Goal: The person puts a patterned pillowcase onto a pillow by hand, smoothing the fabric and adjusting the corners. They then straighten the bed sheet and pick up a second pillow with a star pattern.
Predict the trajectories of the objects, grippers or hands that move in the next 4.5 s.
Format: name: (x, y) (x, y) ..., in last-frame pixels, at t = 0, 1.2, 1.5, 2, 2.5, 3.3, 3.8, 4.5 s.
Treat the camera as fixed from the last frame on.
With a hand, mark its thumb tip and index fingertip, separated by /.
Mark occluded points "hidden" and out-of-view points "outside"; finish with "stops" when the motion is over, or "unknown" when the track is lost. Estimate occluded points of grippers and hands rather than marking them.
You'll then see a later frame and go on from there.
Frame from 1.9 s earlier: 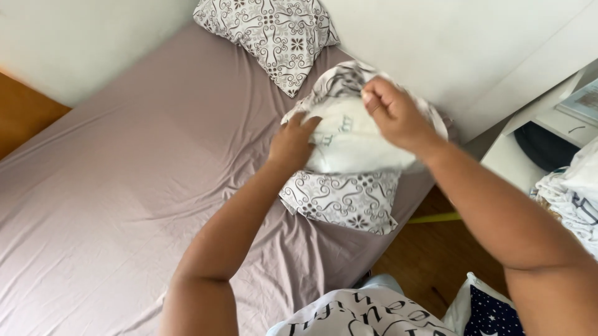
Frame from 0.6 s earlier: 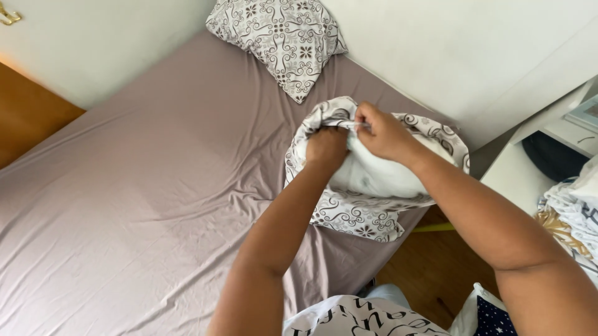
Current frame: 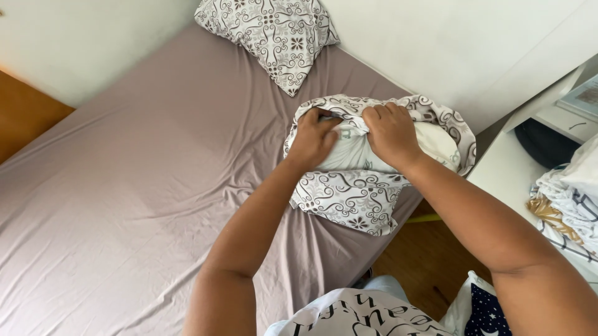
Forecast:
pillow in a white and brown patterned pillowcase: (366, 168) (359, 164) (349, 167) (340, 167) (349, 162) (331, 168) (354, 162) (366, 166)
left hand: (340, 139)/(335, 118) (312, 121)/(310, 109) (299, 106)/(297, 106) (263, 123)/(262, 120) (291, 131)/(283, 125) (257, 115)/(258, 112) (335, 141)/(342, 127) (379, 170)/(384, 157)
right hand: (373, 128)/(369, 121) (362, 127)/(364, 124) (348, 137)/(351, 130) (330, 153)/(335, 146) (392, 141)/(379, 133) (358, 169)/(340, 150) (385, 124)/(391, 133) (452, 144)/(477, 154)

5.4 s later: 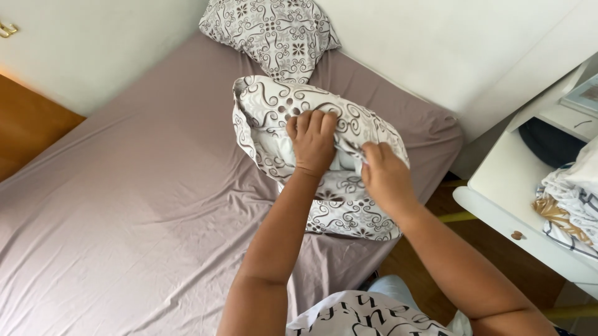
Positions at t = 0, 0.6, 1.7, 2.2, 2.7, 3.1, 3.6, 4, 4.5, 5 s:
pillow in a white and brown patterned pillowcase: (332, 163) (331, 153) (331, 147) (361, 149) (367, 154) (371, 151) (355, 160) (353, 160) (365, 168) (372, 165)
left hand: (330, 123)/(334, 116) (355, 162)/(358, 161) (376, 158)/(389, 132) (321, 161)/(315, 132) (319, 135)/(309, 131) (320, 144)/(321, 121) (308, 134)/(296, 101) (295, 142)/(291, 131) (333, 144)/(324, 140) (312, 125)/(299, 122)
right hand: (367, 160)/(370, 148) (397, 134)/(401, 126) (352, 157)/(352, 153) (439, 138)/(443, 136) (417, 177)/(419, 171) (416, 138)/(411, 123) (360, 185)/(354, 179) (359, 192)/(356, 182) (346, 156)/(363, 74) (361, 159)/(378, 86)

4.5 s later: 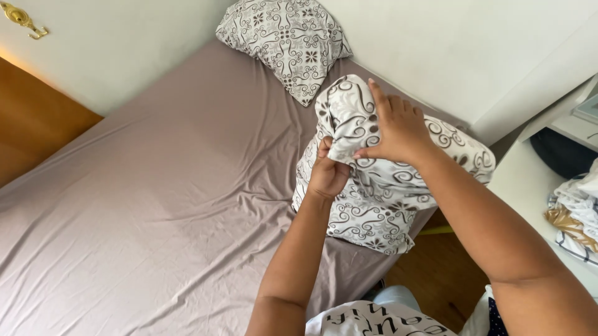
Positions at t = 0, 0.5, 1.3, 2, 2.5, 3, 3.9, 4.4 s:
pillow in a white and brown patterned pillowcase: (374, 173) (380, 170) (364, 169) (375, 169) (381, 154) (396, 102) (324, 210) (330, 221)
left hand: (341, 149)/(333, 144) (321, 130)/(308, 126) (321, 119)/(300, 73) (332, 148)/(318, 111) (331, 120)/(308, 96) unknown
right hand: (355, 161)/(374, 80) (370, 164)/(388, 93) (379, 151)/(380, 110) (424, 205)/(431, 194) (505, 180)/(521, 156) outside (369, 203)/(371, 187) (394, 163)/(410, 149)

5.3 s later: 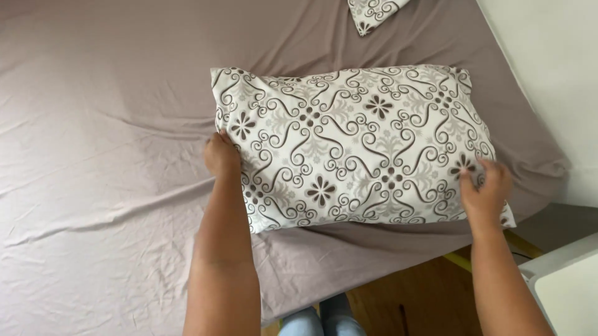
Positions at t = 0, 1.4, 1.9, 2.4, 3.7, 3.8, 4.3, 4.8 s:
pillow in a white and brown patterned pillowcase: (353, 147) (357, 155) (359, 149) (391, 141) (383, 126) (374, 151) (359, 153) (392, 146)
left hand: (224, 130)/(224, 141) (230, 131)/(227, 118) (247, 164)/(230, 146) (235, 119)/(224, 109) (215, 75)/(201, 58) (242, 98)/(217, 73) (311, 163)/(279, 149) (331, 152)/(306, 132)
right hand: (461, 174)/(479, 165) (384, 185)/(396, 187) (447, 186)/(479, 196) (527, 190)/(557, 192) (512, 234)/(519, 239) (469, 251)/(488, 263) (428, 121)/(454, 102) (444, 126)/(442, 112)

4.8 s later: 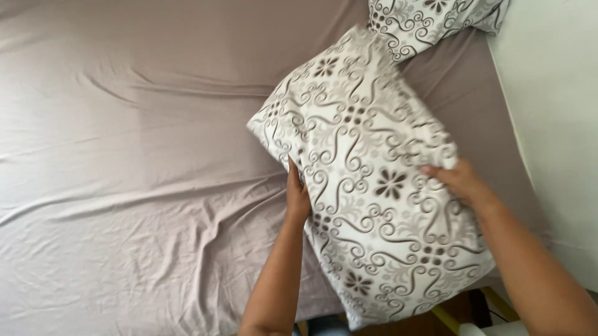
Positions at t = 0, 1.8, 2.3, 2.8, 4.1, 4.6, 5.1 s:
pillow in a white and brown patterned pillowcase: (374, 182) hidden hidden (552, 200) (573, 233) stops
mauve bed sheet: (187, 163) (252, 174) (265, 174) (267, 165) (292, 174) (284, 179) (273, 186)
left hand: (314, 176)/(293, 152) (380, 320)/(405, 304) outside/(401, 326) outside (306, 308)/(311, 300) (313, 335)/(316, 311) (316, 334)/(329, 325)

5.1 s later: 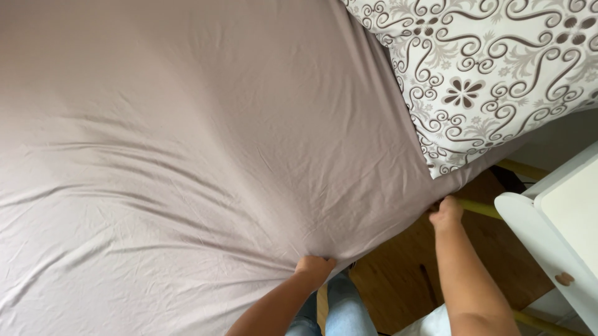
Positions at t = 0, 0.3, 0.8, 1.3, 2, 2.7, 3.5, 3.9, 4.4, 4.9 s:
mauve bed sheet: (215, 159) (219, 165) (230, 172) (233, 178) (188, 192) (177, 208) (170, 213) (172, 220) (157, 232) (163, 232)
left hand: (320, 277)/(329, 265) (357, 273)/(362, 255) (363, 274)/(375, 246) (324, 284)/(329, 282) (252, 304)/(243, 275) (220, 332)/(221, 330) outside outside outside outside
right hand: (449, 195)/(450, 194) (461, 193)/(434, 186) (437, 205)/(426, 196) (410, 229)/(410, 223) (319, 265)/(320, 266) (321, 279)/(324, 280) (315, 247)/(311, 246) (305, 268)/(303, 270) (299, 262)/(299, 264) (301, 257)/(297, 253)

